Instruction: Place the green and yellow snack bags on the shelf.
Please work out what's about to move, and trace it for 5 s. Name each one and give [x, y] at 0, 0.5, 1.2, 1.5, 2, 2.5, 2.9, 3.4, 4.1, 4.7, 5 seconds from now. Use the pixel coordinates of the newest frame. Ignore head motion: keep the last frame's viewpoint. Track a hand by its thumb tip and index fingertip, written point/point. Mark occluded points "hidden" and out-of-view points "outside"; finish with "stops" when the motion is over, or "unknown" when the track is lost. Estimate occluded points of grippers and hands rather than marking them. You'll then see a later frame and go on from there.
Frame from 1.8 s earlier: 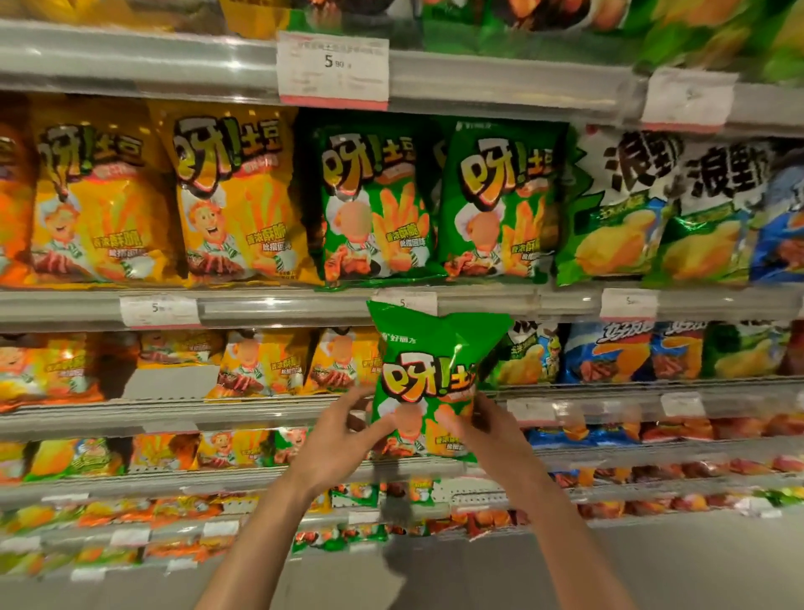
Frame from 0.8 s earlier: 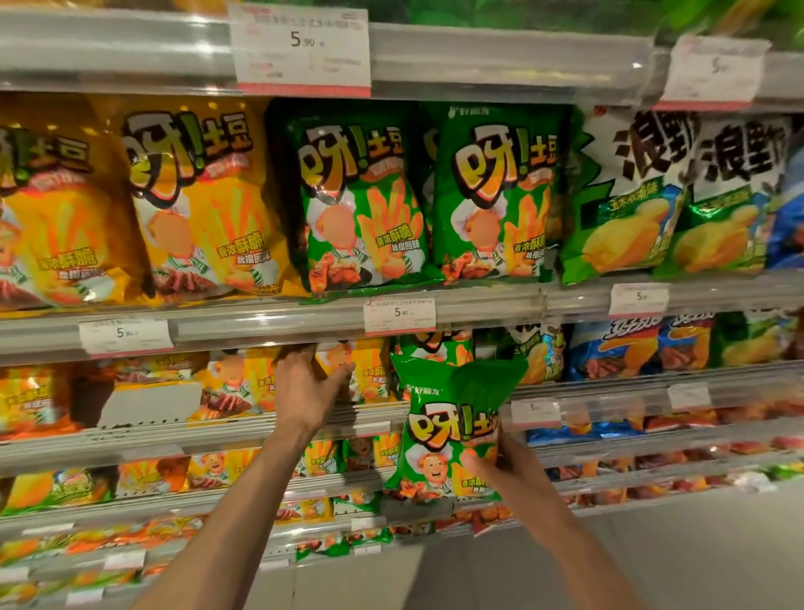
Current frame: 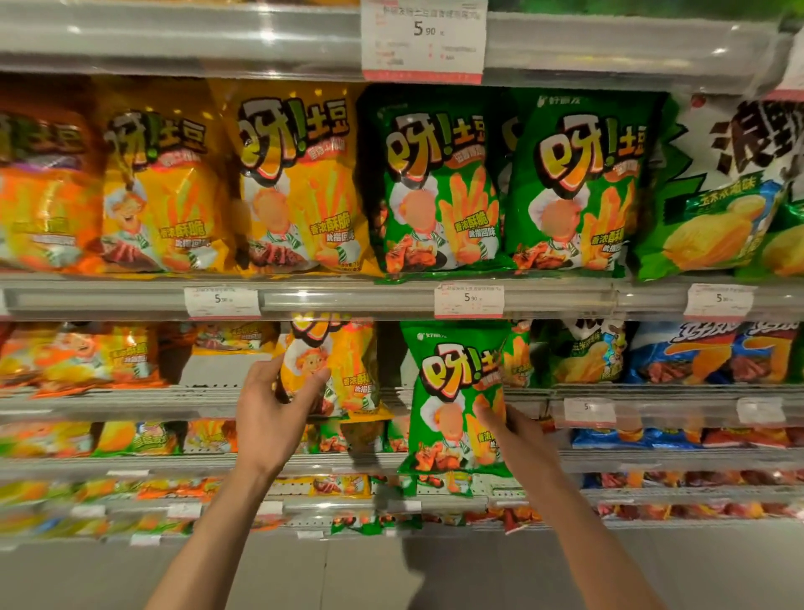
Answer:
green potato stick snack bag: [455, 405] [396, 355] stops
yellow potato stick snack bag: [330, 367] [282, 375] [281, 371] [267, 375] [205, 366] [204, 354] [217, 354] stops
left hand: [324, 369]/[310, 386] [269, 383]/[263, 395] [267, 382]/[263, 381] [251, 388]/[245, 390] [189, 371]/[186, 376] [188, 340]/[181, 357] [196, 345]/[192, 344] [230, 365]/[178, 333] [218, 374]/[189, 331] [256, 416]/[258, 406] [346, 429]/[347, 420]
right hand: [476, 399]/[471, 406] [414, 334]/[418, 343] [404, 366]/[434, 346] [411, 378]/[437, 357] [317, 387]/[334, 357] [308, 390]/[305, 336] [309, 398]/[313, 350] [308, 401]/[313, 356] [301, 399]/[314, 357] [403, 429]/[399, 429] [497, 450]/[493, 446]

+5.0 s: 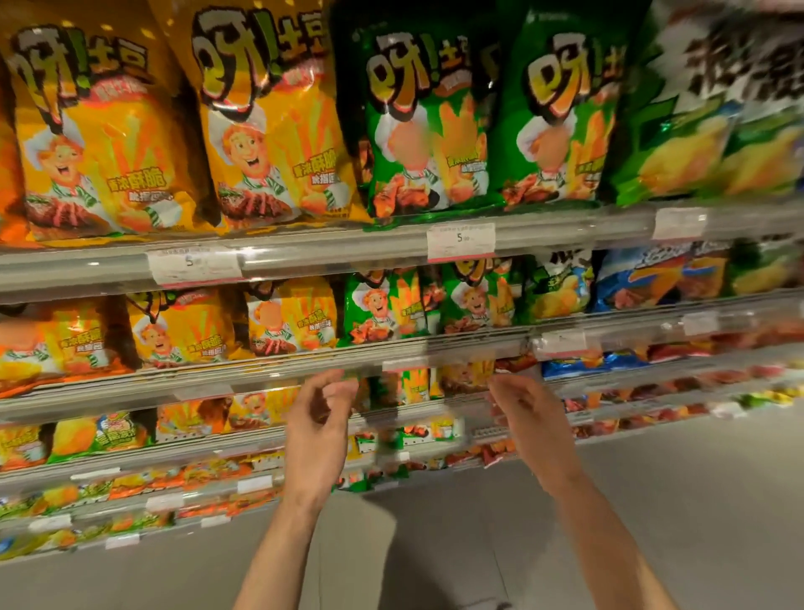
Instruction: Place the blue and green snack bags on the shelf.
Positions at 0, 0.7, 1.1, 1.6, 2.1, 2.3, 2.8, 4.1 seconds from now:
blue steak chip bag: [638, 277] [638, 277] [638, 277] [638, 277] [638, 277] [638, 277] [631, 280] [710, 319]
left hand: [348, 384]/[349, 375] [586, 317]/[587, 312] [612, 290]/[618, 281] [628, 290]/[628, 283] [643, 273]/[630, 261] [650, 270]/[631, 256] [644, 269]/[620, 256] [723, 329]/[695, 303]
right hand: [495, 384]/[491, 381] [692, 338]/[686, 335] [725, 318]/[719, 313] [741, 310]/[734, 307] [737, 283]/[736, 282] [710, 285]/[715, 291] [664, 281]/[654, 281] [747, 318]/[726, 307]

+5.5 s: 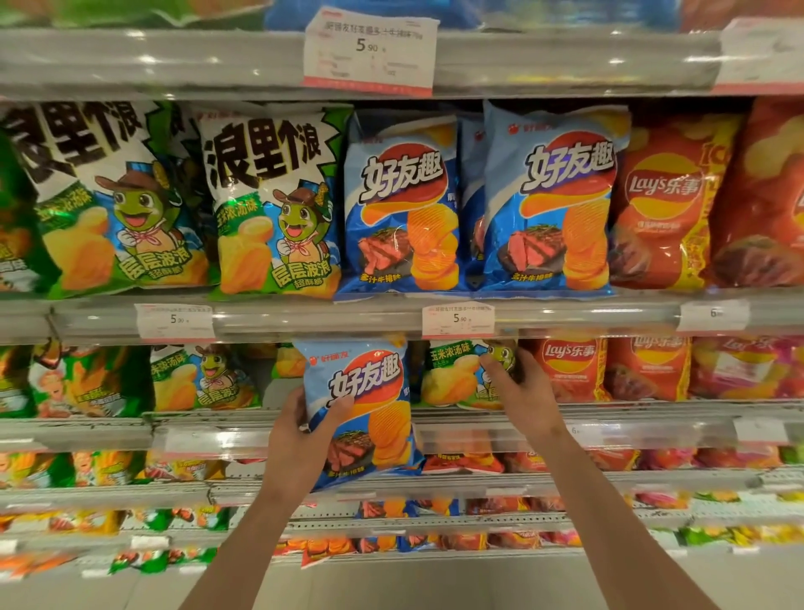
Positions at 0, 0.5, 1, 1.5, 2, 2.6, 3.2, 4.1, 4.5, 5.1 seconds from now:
blue steak chip bag: [359, 409] [369, 411] [436, 393] [435, 388] [462, 369] [468, 370] [460, 371] stops
green and white corn chip bag: [467, 372] [490, 404] [534, 414] [533, 410] [562, 414] [556, 417] [486, 435] [260, 405] [263, 378] [276, 377]
left hand: [344, 402]/[327, 387] [354, 403]/[341, 390] [428, 369]/[415, 371] [435, 411]/[416, 370] [457, 366]/[431, 344] [464, 380]/[442, 355] [457, 449]/[449, 415] [223, 410]/[220, 373] [235, 396]/[221, 362] [243, 390]/[239, 371]
right hand: [486, 357]/[492, 352] [516, 409]/[510, 400] [556, 429]/[546, 427] [555, 426]/[548, 423] [580, 433]/[577, 426] [574, 439]/[569, 432] [506, 464]/[508, 454] [277, 404]/[284, 403] [277, 390]/[305, 364] [296, 409]/[306, 389]

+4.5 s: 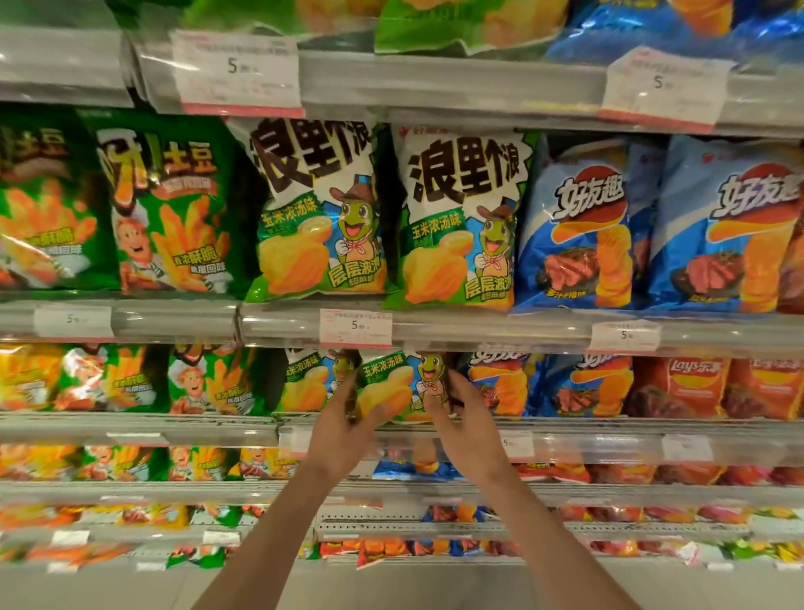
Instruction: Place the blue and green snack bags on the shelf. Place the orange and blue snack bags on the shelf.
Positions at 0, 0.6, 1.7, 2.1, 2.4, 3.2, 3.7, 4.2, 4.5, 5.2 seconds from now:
orange chip bag: hidden hidden [553, 467] [553, 467] [553, 467] [553, 467] [543, 457] [545, 453] [549, 459] [486, 517]
left hand: [392, 402]/[355, 365] [385, 395]/[369, 375] [447, 483]/[449, 471] [441, 494]/[444, 486] [431, 487]/[433, 483] [442, 486]/[439, 474] [443, 460]/[433, 432] [448, 456]/[433, 426] [448, 458]/[432, 429] [464, 495]/[460, 484]
right hand: [425, 396]/[439, 371] [434, 416]/[433, 395] [602, 511]/[592, 497] [569, 499]/[564, 499] [522, 490]/[518, 489] [521, 479]/[520, 475] [524, 462]/[570, 435] [528, 457]/[573, 433] [535, 461]/[578, 432] [512, 491]/[502, 474]

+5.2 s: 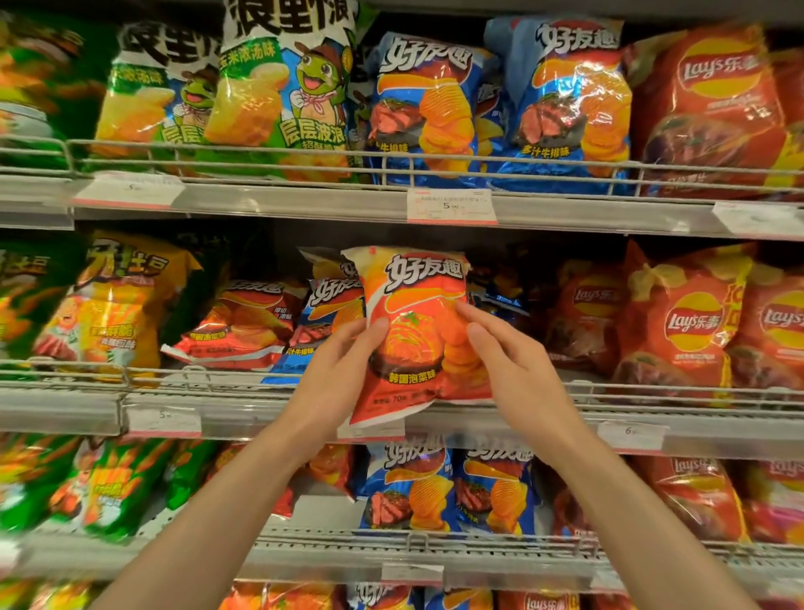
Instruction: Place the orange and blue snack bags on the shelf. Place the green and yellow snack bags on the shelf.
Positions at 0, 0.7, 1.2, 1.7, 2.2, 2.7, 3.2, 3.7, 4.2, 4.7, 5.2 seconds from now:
orange chip bag: [417, 333] [247, 328] [273, 311] [331, 301] [343, 323] [318, 328] stops
blue steak chip bag: [320, 327] [339, 320] [377, 294] [484, 301] [495, 296] [502, 297] [520, 301] [510, 335] [517, 342] stops
blue steak chip bag: [440, 333] [440, 333] [440, 333] [440, 333] [440, 333] [482, 372] [431, 334] [426, 334] [412, 347] stops
left hand: [381, 315]/[383, 322] [230, 329]/[214, 318] [241, 316]/[223, 305] [316, 295]/[286, 285] [330, 328]/[313, 301] [448, 357]/[435, 353] [399, 344]/[392, 347] [408, 354]/[414, 326] [413, 355]/[411, 335] [354, 339]/[354, 315] outside
right hand: [472, 319]/[453, 295] [337, 340]/[367, 354] [396, 304]/[403, 297] [519, 309]/[514, 304] [529, 308]/[523, 306] [542, 312]/[533, 308] [560, 319]/[555, 312] [504, 351]/[517, 333] [534, 343]/[537, 334] [592, 363]/[581, 375] outside

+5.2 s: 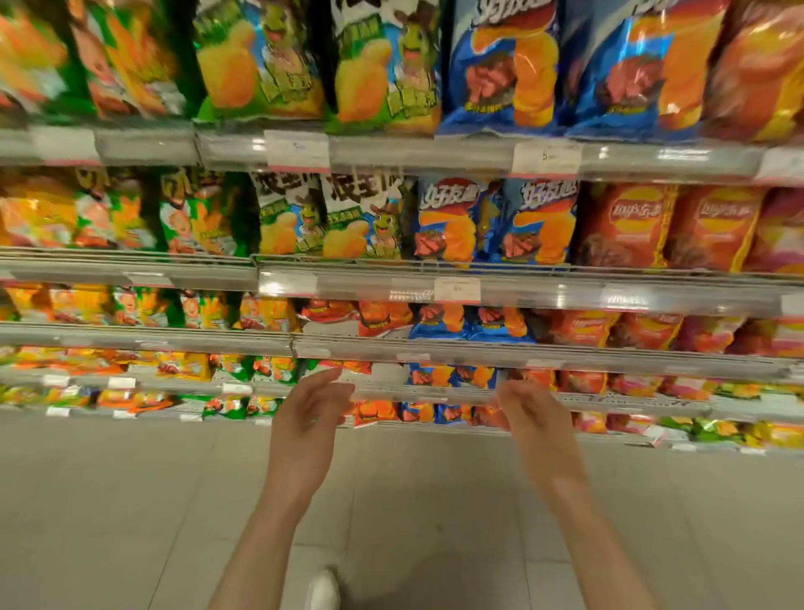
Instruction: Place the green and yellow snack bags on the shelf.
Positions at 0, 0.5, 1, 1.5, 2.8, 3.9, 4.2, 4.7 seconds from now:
green potato stick snack bag: [142, 306] [142, 306] [142, 306] [142, 306] [142, 306] [138, 294] [128, 300] [152, 328]
left hand: [338, 393]/[345, 372] [151, 333]/[157, 323] [91, 270]/[96, 263] [60, 253]/[69, 247] [112, 320]/[115, 314] [117, 309]/[108, 292] [103, 314]/[98, 293] [131, 343]/[130, 308]
right hand: [500, 389]/[496, 389] [327, 353]/[321, 355] [249, 281]/[240, 281] [206, 260]/[199, 268] [177, 313]/[177, 312] [147, 301]/[169, 285] [141, 301]/[149, 296] [171, 331]/[172, 326]

